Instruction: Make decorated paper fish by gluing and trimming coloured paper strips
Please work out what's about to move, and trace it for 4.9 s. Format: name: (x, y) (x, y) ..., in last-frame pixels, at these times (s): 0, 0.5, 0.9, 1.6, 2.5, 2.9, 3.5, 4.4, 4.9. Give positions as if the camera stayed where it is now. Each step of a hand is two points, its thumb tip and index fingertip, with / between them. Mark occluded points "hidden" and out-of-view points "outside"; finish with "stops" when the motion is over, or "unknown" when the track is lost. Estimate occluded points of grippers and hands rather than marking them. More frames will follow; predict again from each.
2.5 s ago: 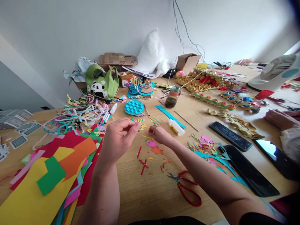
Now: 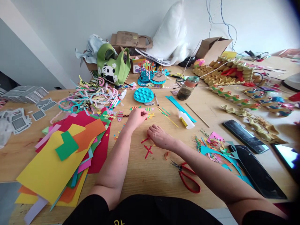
red paper strip: (145, 140) (145, 140) (145, 140) (146, 139) (153, 132) (156, 137) (159, 140) (168, 135) (180, 138)
left hand: (147, 116)/(149, 116) (148, 116)/(149, 115) (148, 116)/(149, 115) (149, 116)/(150, 116) (156, 129)/(157, 129) (158, 135)/(158, 137) (159, 139)/(159, 140) (157, 143)/(158, 143) (160, 141)/(161, 141)
right hand: (152, 137)/(150, 137) (149, 154)/(150, 151) (149, 151)/(150, 152) (150, 138)/(151, 137) (163, 130)/(162, 130) (163, 134)/(163, 133) (164, 137)/(165, 137) (175, 136)/(175, 139) (187, 141)/(187, 145)

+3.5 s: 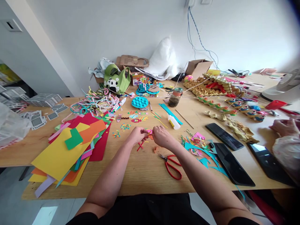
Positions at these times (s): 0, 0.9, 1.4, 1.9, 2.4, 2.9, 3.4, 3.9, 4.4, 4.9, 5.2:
red paper strip: (148, 134) (155, 131) (164, 133) (166, 135) (163, 132) (157, 133) (155, 134) (153, 128) (156, 124) (159, 121) (159, 121)
left hand: (149, 135)/(149, 135) (148, 139)/(149, 139) (151, 138)/(152, 138) (151, 138)/(152, 139) (157, 131)/(152, 131) (155, 130)/(149, 126) (154, 130)/(148, 127) (149, 129)/(144, 126) (138, 133)/(135, 130) (135, 133)/(134, 131) (133, 131)/(133, 130)
right hand: (153, 133)/(154, 134) (162, 132)/(162, 135) (171, 136)/(171, 139) (172, 138)/(172, 141) (166, 135)/(165, 139) (159, 136)/(159, 140) (156, 136)/(156, 140) (152, 131)/(153, 137) (161, 120)/(161, 120) (143, 146)/(142, 147) (145, 155)/(141, 155)

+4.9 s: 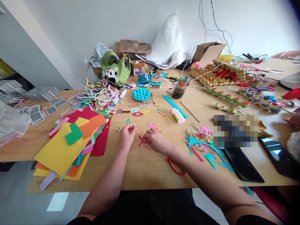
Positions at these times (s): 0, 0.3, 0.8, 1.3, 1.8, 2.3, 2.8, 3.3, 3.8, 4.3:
pair of crossed red paper strips: (142, 141) (142, 143) (142, 148) (139, 159) (145, 184) (157, 139) (164, 111) (162, 112) stops
curved orange paper scrap: (158, 144) (158, 144) (158, 144) (158, 144) (158, 144) (158, 144) (158, 144) (158, 144) (158, 144) (167, 131)
left hand: (136, 128)/(136, 125) (134, 126)/(134, 125) (134, 127)/(134, 125) (128, 139)/(127, 135) (134, 145)/(132, 140) (138, 146)/(136, 142) (144, 134)/(143, 131) (138, 129)/(136, 127) (140, 130)/(139, 128) (140, 131)/(139, 129)
right hand: (145, 141)/(144, 142) (147, 151)/(143, 150) (142, 159)/(142, 153) (139, 182)/(140, 158) (151, 190)/(144, 180) (153, 185)/(148, 184) (165, 115)/(164, 112) (163, 112)/(162, 112) (161, 142)/(159, 143) (169, 131)/(167, 133)

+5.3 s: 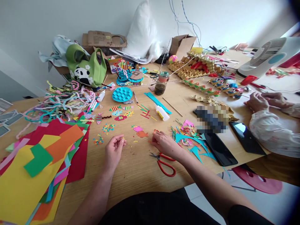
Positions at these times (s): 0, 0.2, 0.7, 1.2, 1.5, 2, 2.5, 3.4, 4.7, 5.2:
short yellow paper strip: (135, 141) (135, 141) (135, 141) (135, 141) (135, 141) (135, 141) (135, 141) (135, 141) (138, 143) (148, 146)
left hand: (124, 139)/(123, 137) (124, 139)/(123, 137) (124, 140)/(123, 137) (123, 139)/(123, 137) (120, 138)/(119, 135) stops
right hand: (153, 143)/(154, 143) (154, 143)/(154, 144) (156, 141)/(156, 143) (162, 134)/(161, 136) (149, 141)/(143, 141) (138, 126)/(138, 128) (138, 124)/(139, 126) (149, 123)/(147, 123) (144, 142)/(138, 144) (150, 139)/(144, 139)

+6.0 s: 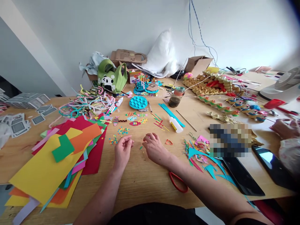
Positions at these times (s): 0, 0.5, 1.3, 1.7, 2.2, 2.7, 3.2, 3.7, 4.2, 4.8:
orange paper fish: (154, 142) (154, 142) (154, 142) (154, 142) (148, 147) (145, 149) (141, 144) (134, 139) stops
left hand: (132, 140)/(132, 137) (132, 139)/(131, 137) (136, 142)/(135, 138) (136, 142)/(135, 138) (145, 148)/(142, 138) (145, 149)/(142, 139) (139, 144)/(136, 138) (131, 139)/(127, 134) stops
right hand: (146, 146)/(144, 146) (144, 167)/(144, 153) (159, 145)/(160, 142) (161, 143)/(160, 143) (154, 150)/(155, 151) (152, 151)/(153, 151) (160, 136)/(160, 135) (160, 147)/(151, 144) (158, 152)/(150, 152) (156, 155)/(154, 158)

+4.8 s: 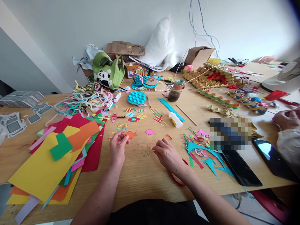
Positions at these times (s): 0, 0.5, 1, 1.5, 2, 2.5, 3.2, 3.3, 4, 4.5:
short yellow paper strip: hidden hidden (159, 150) (155, 156) (151, 163) stops
right hand: (155, 150)/(154, 153) (153, 153)/(155, 155) (167, 154)/(162, 155) (162, 163)/(155, 162) (157, 169)/(149, 164) (156, 163)/(150, 161) (156, 164)/(149, 164) (156, 164)/(150, 165) (158, 163)/(152, 164) (158, 157)/(152, 155)

